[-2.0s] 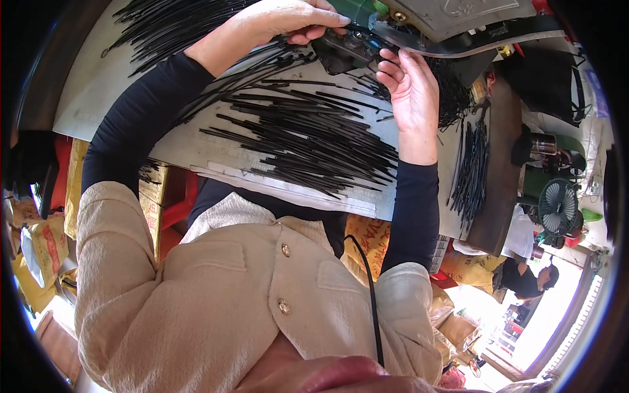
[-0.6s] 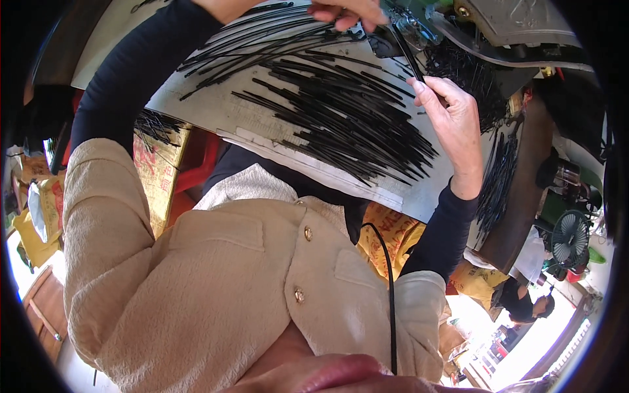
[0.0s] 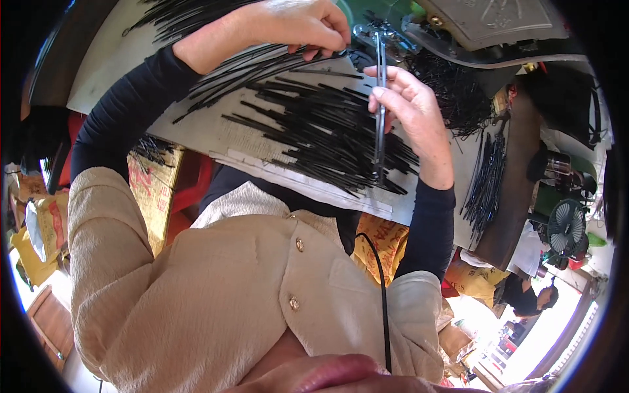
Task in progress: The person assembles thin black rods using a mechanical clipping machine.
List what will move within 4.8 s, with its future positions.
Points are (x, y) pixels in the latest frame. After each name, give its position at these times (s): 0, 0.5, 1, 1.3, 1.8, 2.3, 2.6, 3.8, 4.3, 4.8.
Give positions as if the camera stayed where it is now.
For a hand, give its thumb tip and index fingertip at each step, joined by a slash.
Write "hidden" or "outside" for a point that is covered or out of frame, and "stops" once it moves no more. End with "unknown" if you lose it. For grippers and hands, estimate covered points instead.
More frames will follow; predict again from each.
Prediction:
hinged black rod assembly: (380, 108) (372, 108) (374, 107) (375, 103) (373, 103) (376, 101) (378, 112) (372, 104) (372, 105) (459, 141)
long thin black rod: (270, 71) (289, 63) (294, 62) (301, 61) (301, 63) (299, 60) (316, 86) (325, 84) (322, 87) hidden
left hand: (342, 47)/(336, 48) (361, 30)/(374, 31) (372, 28)/(381, 26) (381, 28)/(389, 27) (385, 30)/(389, 30) (386, 29)/(377, 39) (389, 40)/(382, 51) (389, 36)/(378, 54) (388, 38)/(376, 57) (369, 61)/(351, 58)
right hand: (379, 90)/(367, 76) (372, 87)/(359, 71) (379, 84)/(364, 67) (384, 78)/(370, 60) (382, 77)/(370, 59) (389, 66)/(379, 61) (390, 62)/(384, 60) (385, 56)/(380, 54) (389, 55)/(379, 55) (457, 121)/(446, 113)

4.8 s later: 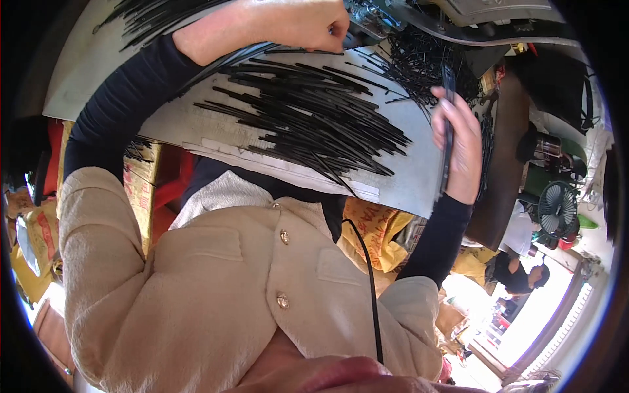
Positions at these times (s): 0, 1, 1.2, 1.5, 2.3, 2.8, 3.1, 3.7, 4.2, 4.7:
short black wire link: hidden hidden hidden (388, 47) (370, 45) (380, 36) (380, 32) (410, 41) hidden hidden
short black strut: hidden (345, 41) (346, 44) (330, 29) (320, 25) (328, 16) (327, 13) (373, 57) (383, 60) (399, 92)
left hand: (351, 39)/(332, 37) (344, 44)/(337, 39) (348, 40)/(339, 40) (358, 27)/(355, 26) (356, 18)/(359, 25) (363, 8)/(363, 23) (366, 7)/(366, 23) (353, 24)/(337, 31) (235, 5)/outside outside
right hand: (446, 102)/(434, 94) (413, 89)/(413, 83) (410, 79)/(411, 71) (393, 61)/(394, 54) (377, 48)/(367, 46) (385, 37)/(374, 35) (388, 37)/(377, 33) (426, 45)/(415, 37) (429, 44)/(418, 34) (407, 40)/(388, 34)

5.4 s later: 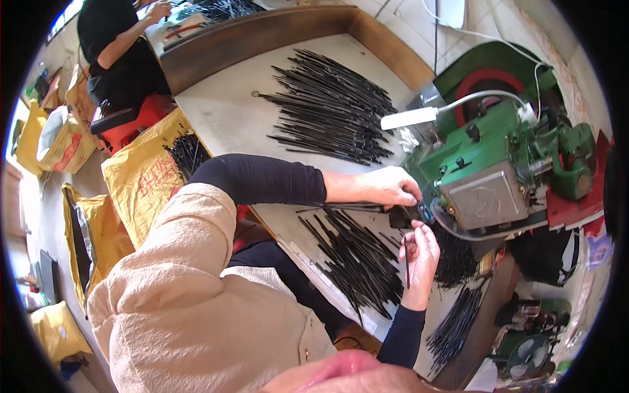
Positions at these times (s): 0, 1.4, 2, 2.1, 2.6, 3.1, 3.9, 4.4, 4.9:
short black strut: (407, 263) (396, 242) (390, 243) (390, 244) (396, 258) stops
long black rib with joint: (359, 207) (351, 182) (351, 187) (353, 189) (358, 202) (360, 200) stops
left hand: (414, 204)/(416, 202) (392, 171)/(399, 167) (396, 175)/(404, 172) (398, 178)/(404, 176) (412, 201)/(417, 199) (416, 199)/(423, 196) (419, 199)/(409, 204) stops
right hand: (422, 228)/(415, 222) (415, 213)/(408, 206) (403, 219)/(395, 215) (401, 219)/(394, 214) (407, 223)/(399, 216) (412, 220)/(404, 215) stops

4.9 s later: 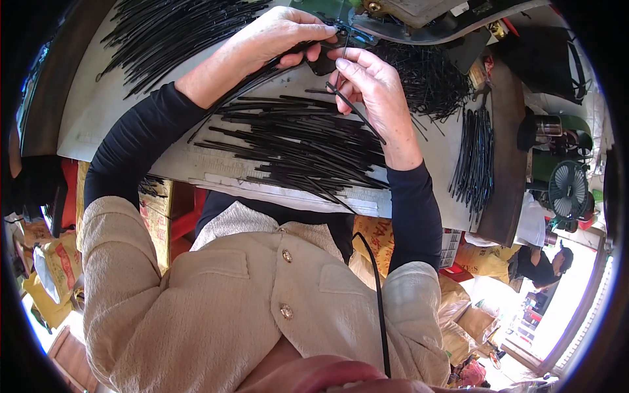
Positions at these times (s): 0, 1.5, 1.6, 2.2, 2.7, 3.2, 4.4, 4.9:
short black strut: (357, 112) (362, 56) (361, 55) hidden hidden hidden hidden (351, 156)
long black rib with joint: (263, 74) (280, 65) (279, 64) (343, 28) (347, 29) (351, 37) (345, 110) (338, 113)
long thin black rod: hidden hidden hidden hidden hidden hidden (220, 92) (247, 78)
left hand: (332, 29)/(330, 43) (344, 58)/(320, 69) (342, 54)/(319, 66) (326, 20)/(318, 34) (328, 23)/(316, 34) (325, 21)/(314, 38) (281, 66)/(277, 55) (315, 45)/(311, 48)
right hand: (343, 60)/(329, 56) (376, 55)/(356, 50) (377, 55)/(358, 49) (400, 47)/(386, 43) (399, 46)/(384, 41) (403, 47)/(395, 38) (339, 89)/(328, 76) (334, 89)/(327, 77)

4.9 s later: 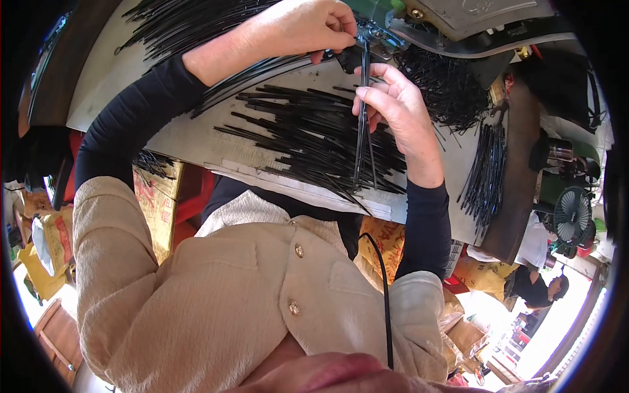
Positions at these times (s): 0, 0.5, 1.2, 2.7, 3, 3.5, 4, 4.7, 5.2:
short black strut: (371, 157) (366, 155) (364, 155) (367, 145) (375, 143) (370, 143) (367, 140) (371, 141) hidden
long black rib with joint: (363, 113) (360, 111) (359, 111) (363, 104) (372, 109) (367, 107) (362, 106) (363, 107) (389, 120)
long thin black rod: (273, 67) (282, 69) (287, 69) (290, 70) (287, 66) (312, 96) (312, 94) (306, 90) (350, 125)
left hand: (347, 41)/(342, 44) (351, 30)/(362, 27) (361, 31)/(368, 28) (374, 27)/(357, 42) (374, 26)/(367, 38) (375, 35)/(364, 53) (371, 37)/(360, 54) (371, 37)/(358, 54) (370, 27)/(356, 39)
right hand: (363, 88)/(355, 75) (363, 84)/(356, 69) (363, 82)/(356, 66) (372, 66)/(365, 61) (377, 63)/(373, 61) (376, 56)/(369, 53) (370, 54)/(364, 57) (373, 52)/(363, 57) (387, 56)/(370, 59)

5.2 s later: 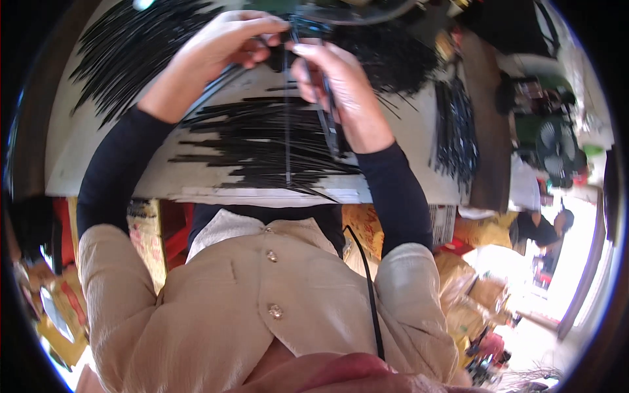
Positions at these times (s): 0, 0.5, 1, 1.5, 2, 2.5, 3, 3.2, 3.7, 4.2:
long black rib with joint: (325, 106) (349, 125) (442, 125) hidden hidden hidden hidden hidden hidden hidden
short black wire link: hidden hidden hidden hidden (409, 46) (351, 69) (307, 55) (295, 65) (301, 61) (309, 47)
short black strut: hidden hidden hidden hidden hidden (281, 77) (264, 67) (258, 62) (254, 62) (260, 46)
left hand: (284, 24)/(277, 39) (284, 36)/(280, 46) (297, 64)/(293, 70) (298, 84)/(293, 75) (310, 84)/(304, 77) (277, 77)/(288, 66) (280, 58)/(280, 59) (280, 49)/(275, 54) (280, 46)/(274, 47) (285, 35)/(282, 35)
right hand: (305, 46)/(291, 54) (334, 87)/(317, 94) (442, 100)/(453, 92) (394, 45)/(397, 43) (405, 41)/(406, 38) (349, 69)/(346, 66) (311, 54)/(313, 49) (302, 72)/(297, 61) (307, 71)/(296, 62) (314, 57)/(302, 48)

